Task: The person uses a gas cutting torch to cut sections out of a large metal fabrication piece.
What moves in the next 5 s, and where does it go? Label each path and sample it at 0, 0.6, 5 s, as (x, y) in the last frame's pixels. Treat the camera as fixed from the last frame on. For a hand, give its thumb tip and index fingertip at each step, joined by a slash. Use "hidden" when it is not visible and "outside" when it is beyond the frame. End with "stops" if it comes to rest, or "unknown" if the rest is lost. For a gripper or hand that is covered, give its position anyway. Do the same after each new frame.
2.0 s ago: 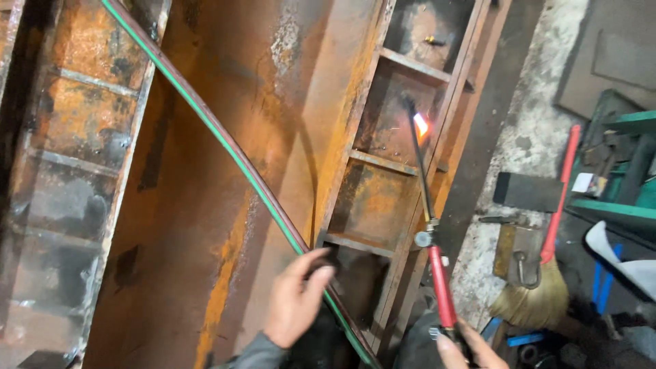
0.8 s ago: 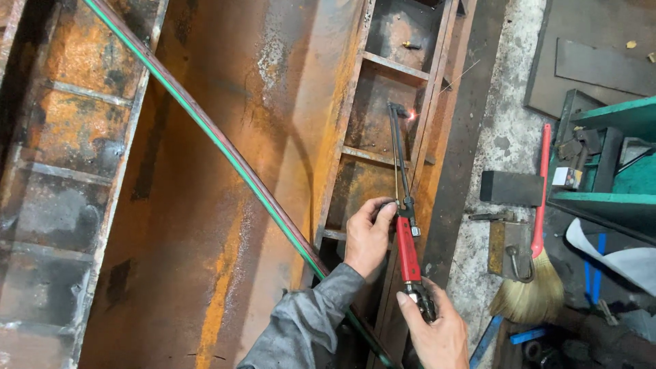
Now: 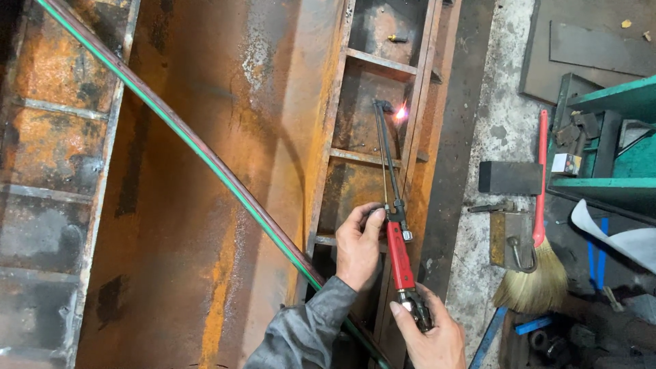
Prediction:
left hand: (380, 213)/(382, 206) (381, 209)/(381, 203) (393, 226)/(391, 225)

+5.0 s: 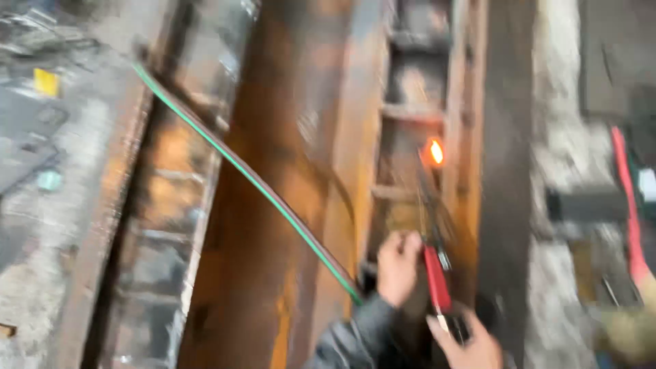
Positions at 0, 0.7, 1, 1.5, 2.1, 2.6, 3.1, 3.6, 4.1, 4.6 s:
red-handled gas cutting torch: (432, 251) (427, 239) stops
left hand: (416, 243)/(417, 243) (410, 226)/(414, 222) (411, 224)/(412, 218) stops
right hand: (429, 341)/(449, 319) (433, 320)/(451, 302) (436, 318)/(454, 301) (438, 317)/(458, 301) stops

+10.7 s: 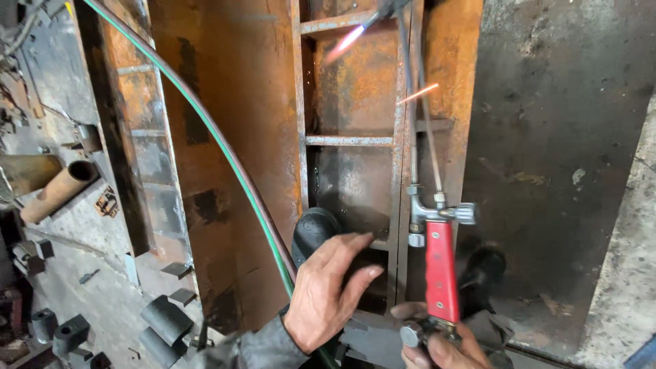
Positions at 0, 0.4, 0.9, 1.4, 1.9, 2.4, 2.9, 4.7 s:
red-handled gas cutting torch: (439, 223) (396, 223) (397, 216) (398, 218) (403, 208) (401, 213) (418, 241) hidden
green and red twin gas hose: (221, 144) (221, 144) (221, 144) (221, 144) (221, 144) (231, 149) (257, 286) (174, 280)
left hand: (378, 272)/(368, 236) (424, 233)/(403, 185) (422, 220)/(408, 186) (426, 235)/(410, 197) (494, 329)/(486, 285) (350, 286)/(362, 265) outside (191, 292)/(196, 305)
right hand: (433, 337)/(394, 315) (403, 316)/(376, 308) (398, 305)/(374, 302) (407, 298)/(379, 304) (423, 277)/(387, 267) (417, 285)/(384, 290) (434, 311)/(402, 334) unknown

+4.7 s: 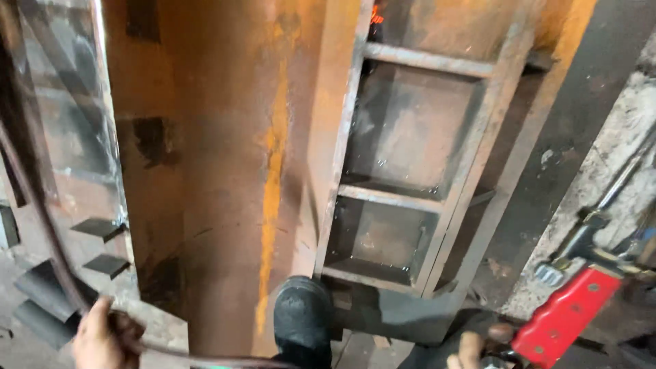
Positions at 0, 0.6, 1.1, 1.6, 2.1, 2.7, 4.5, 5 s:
red-handled gas cutting torch: hidden hidden (436, 234) (432, 251) (432, 249) (423, 244) (499, 279) (426, 212)
green and red twin gas hose: (67, 282) (151, 163) (83, 191) stops
left hand: (104, 300)/(114, 317) (170, 170)/(146, 164) (458, 304)/(457, 250) (490, 287)/(498, 255) (494, 285)/(503, 259) (494, 287)/(509, 257) (532, 288)/(535, 253) (546, 301)/(548, 263)

